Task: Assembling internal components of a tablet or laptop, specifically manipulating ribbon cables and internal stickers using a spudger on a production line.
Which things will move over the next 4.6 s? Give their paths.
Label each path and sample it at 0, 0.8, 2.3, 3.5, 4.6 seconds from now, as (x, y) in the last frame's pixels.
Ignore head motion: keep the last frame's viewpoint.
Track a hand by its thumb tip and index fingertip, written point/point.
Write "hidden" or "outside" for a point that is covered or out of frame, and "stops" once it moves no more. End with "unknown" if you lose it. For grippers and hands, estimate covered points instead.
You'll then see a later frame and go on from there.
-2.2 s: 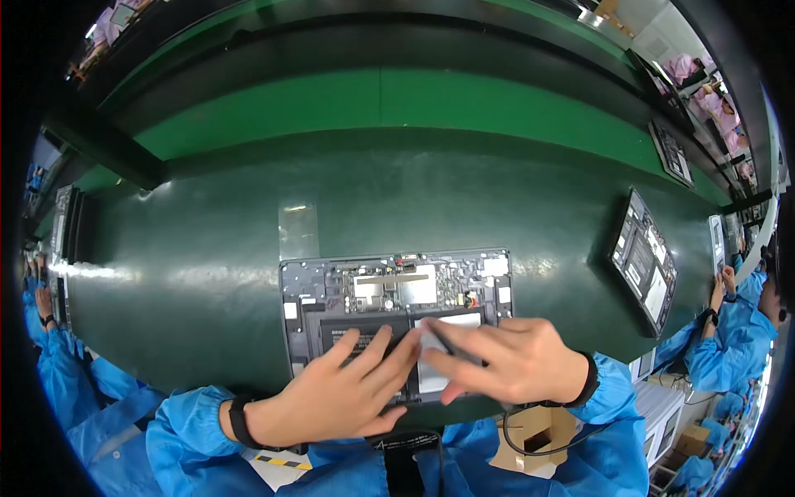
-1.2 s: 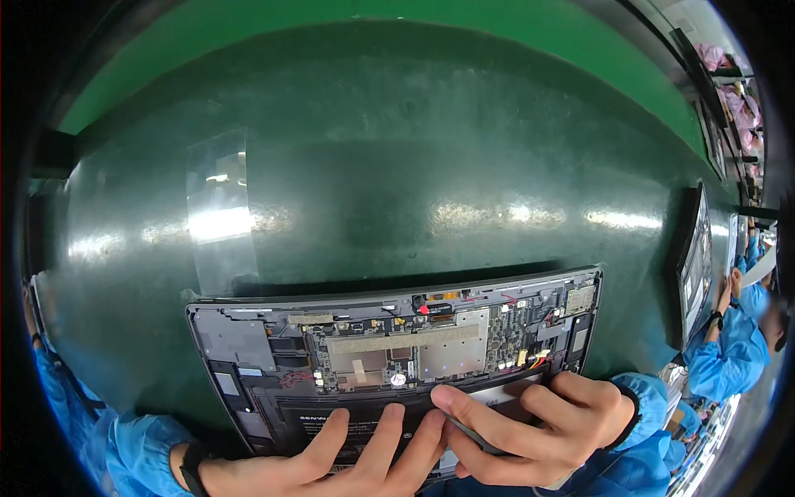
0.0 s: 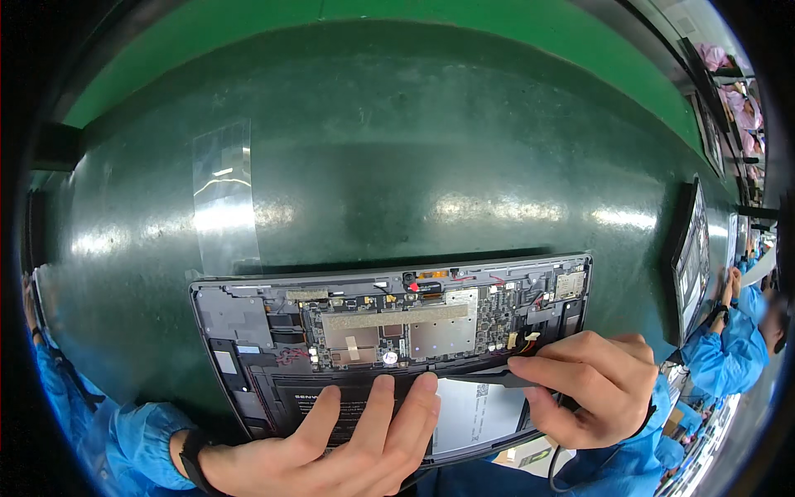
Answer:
black tweezers: (499, 376) (499, 369) (509, 363) (518, 368) (466, 433)
right hand: (534, 386)/(523, 359) (519, 387)/(519, 341) (507, 364)/(505, 359) (515, 368)/(513, 362) (481, 407)/(458, 375)

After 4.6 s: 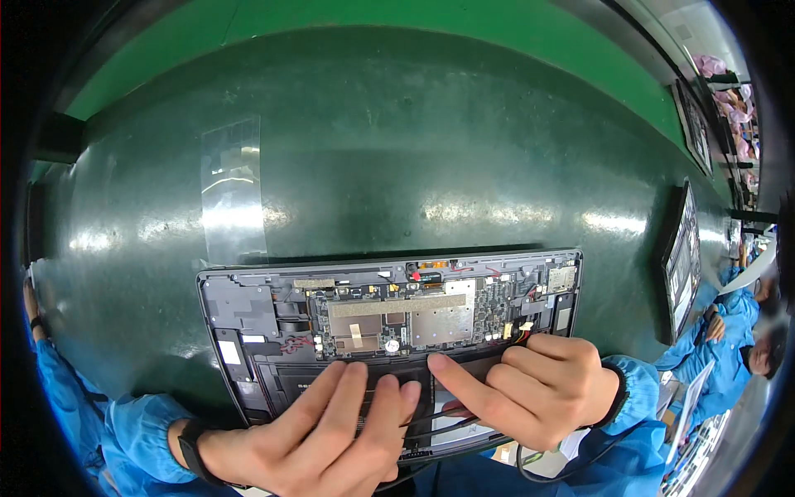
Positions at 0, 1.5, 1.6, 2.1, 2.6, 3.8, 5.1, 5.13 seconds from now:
open tablet with exposed battery and circuit board: (395, 353) (395, 353) (395, 353) (395, 353) (412, 350) (496, 267) stops
black tweezers: (457, 419) (445, 411) (443, 411) (521, 369) (576, 331) (445, 438) (339, 369) (339, 370)
left hand: (392, 451)/(397, 385) (376, 447)/(380, 385) (377, 447)/(383, 385) outside/(429, 473) (268, 419)/(246, 349) (340, 451)/(312, 414) (323, 438)/(296, 406) (323, 438)/(296, 406)
right hand: (472, 394)/(449, 359) (460, 382)/(444, 347) (464, 381)/(443, 347) (478, 474)/(459, 447) (576, 356)/(546, 365) (418, 453)/(402, 432) (311, 379)/(311, 362) (312, 379)/(312, 362)

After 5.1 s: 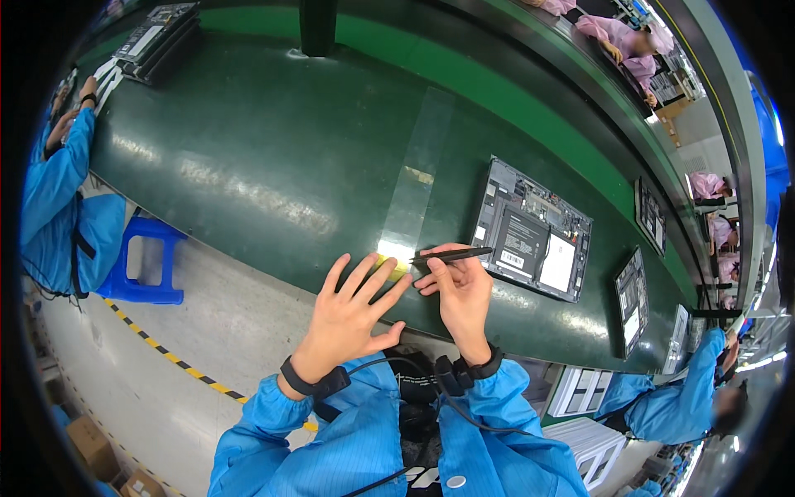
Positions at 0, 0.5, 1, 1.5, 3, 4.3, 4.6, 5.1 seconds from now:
black tweezers: (453, 255) (452, 255) (447, 258) (585, 302) (561, 285) (580, 300) (582, 306) (460, 286)
small yellow tape piece: hidden hidden (402, 266) (566, 280) (564, 255) hidden hidden (553, 257)
right hand: (431, 258)/(433, 250) (431, 258)/(433, 250) (425, 261)/(426, 252) (584, 296)/(578, 288) (557, 272)/(556, 270) (582, 290)/(578, 287) (582, 293)/(579, 290) (438, 282)/(439, 271)

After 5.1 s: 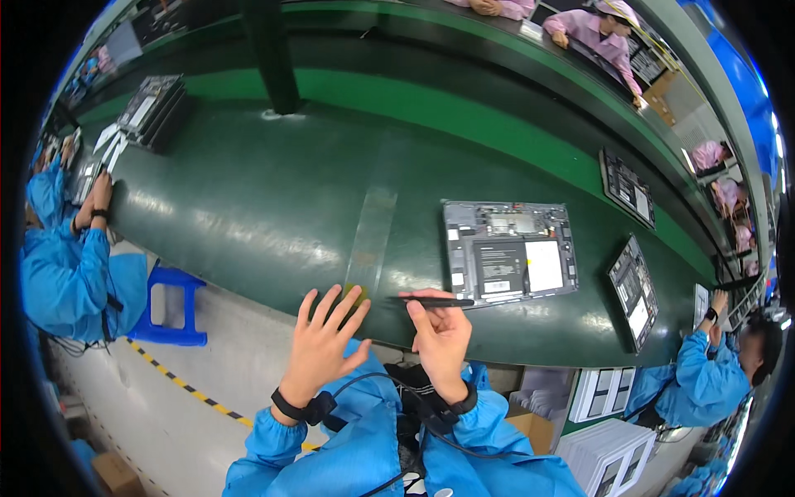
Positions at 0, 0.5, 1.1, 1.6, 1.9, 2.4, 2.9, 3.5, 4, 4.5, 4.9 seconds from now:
open tablet with exposed battery and circuit board: (511, 252) (511, 252) (511, 252) (511, 252) (511, 252) (511, 252) (511, 252) (500, 254) (486, 251) stops
black tweezers: (435, 302) (406, 294) (410, 290) (409, 292) (408, 291) (408, 295) (532, 289) (574, 279) (576, 253) (549, 247) (554, 247)
small yellow tape piece: hidden hidden hidden hidden hidden (371, 301) (484, 285) (517, 266) (537, 254) (508, 261) (513, 258)
left hand: (363, 341)/(365, 304) (373, 354)/(374, 312) (373, 354)/(375, 313) unknown
right hand: (412, 301)/(415, 291) (389, 293)/(393, 288) (392, 289)/(394, 284) (390, 293)/(392, 288) (390, 291)/(391, 285) (389, 297)/(392, 290) (522, 282)/(524, 275) (577, 277)/(568, 274) (571, 248)/(564, 246) (537, 248)/(534, 245) (546, 245)/(542, 242)

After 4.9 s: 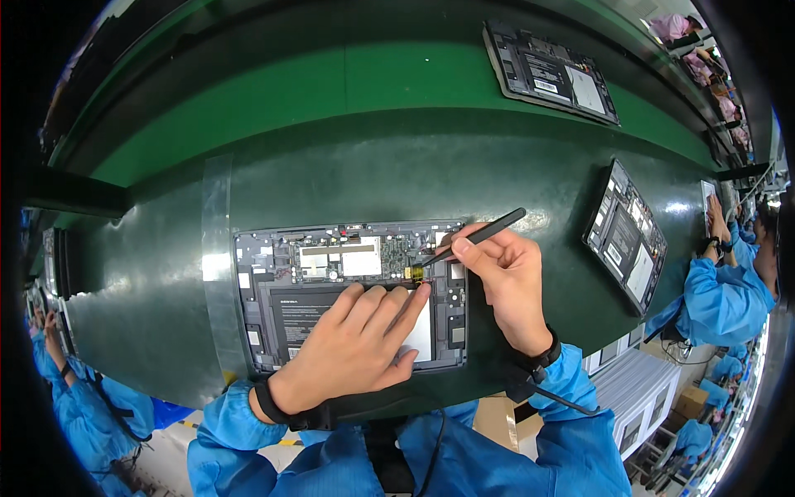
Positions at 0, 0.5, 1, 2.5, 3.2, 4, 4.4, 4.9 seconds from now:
open tablet with exposed battery and circuit board: (353, 298) (353, 298) (353, 298) (353, 298) (348, 289) (275, 74) (255, 71) (255, 71)
open tablet with exposed battery and circuit board: (551, 75) (551, 75) (551, 75) (551, 75) (551, 75) (551, 75) (551, 75) (509, 76)
black tweezers: (473, 237) (471, 238) (470, 237) (527, 215) (483, 281) (364, 45) (599, 77) (573, 88)
small yellow tape piece: (414, 272) (413, 271) (412, 270) hidden (403, 247) hidden hidden hidden
left hand: (404, 351)/(423, 291) (403, 351)/(422, 290) (405, 355)/(418, 289) (411, 260)/(400, 214) (238, 291)/(252, 273) (207, 87)/(211, 86) (371, 39)/(380, 51) (451, 41)/(423, 61)
right hand: (456, 243)/(451, 235) (450, 244)/(447, 238) (448, 245)/(446, 238) (520, 215)/(519, 203) (458, 298)/(455, 274) (356, 41)/(357, 61) (580, 76)/(585, 80) (560, 98)/(563, 102)

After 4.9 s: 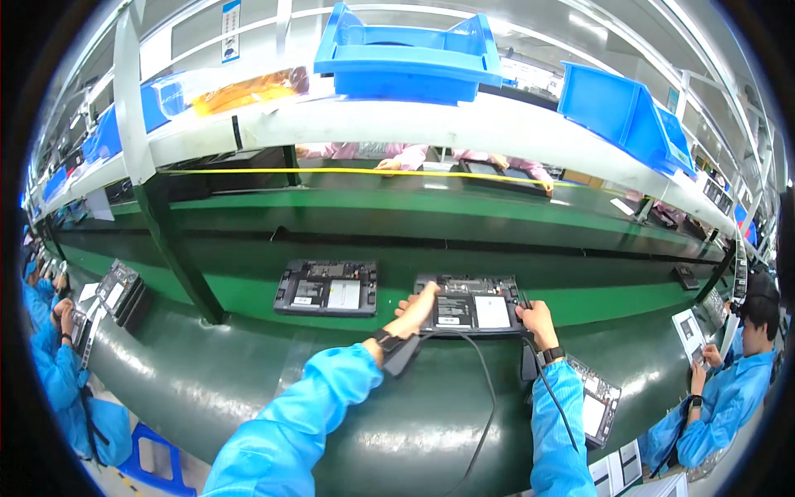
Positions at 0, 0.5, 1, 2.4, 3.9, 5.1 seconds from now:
open tablet with exposed battery and circuit board: (470, 306) (370, 439) (371, 446) stops
black tweezers: (525, 301) (454, 442) (495, 453) (399, 455) (406, 451) (402, 441)
left hand: (437, 287)/(425, 298) (317, 455)/(301, 431) (372, 483)/(374, 449) (368, 482)/(376, 459) (367, 473)/(376, 456) (367, 475)/(376, 458)
right hand: (516, 311)/(520, 313) (445, 444)/(448, 434) (490, 441)/(482, 444) (402, 460)/(383, 453) (393, 469)/(396, 455) (392, 464)/(393, 444)

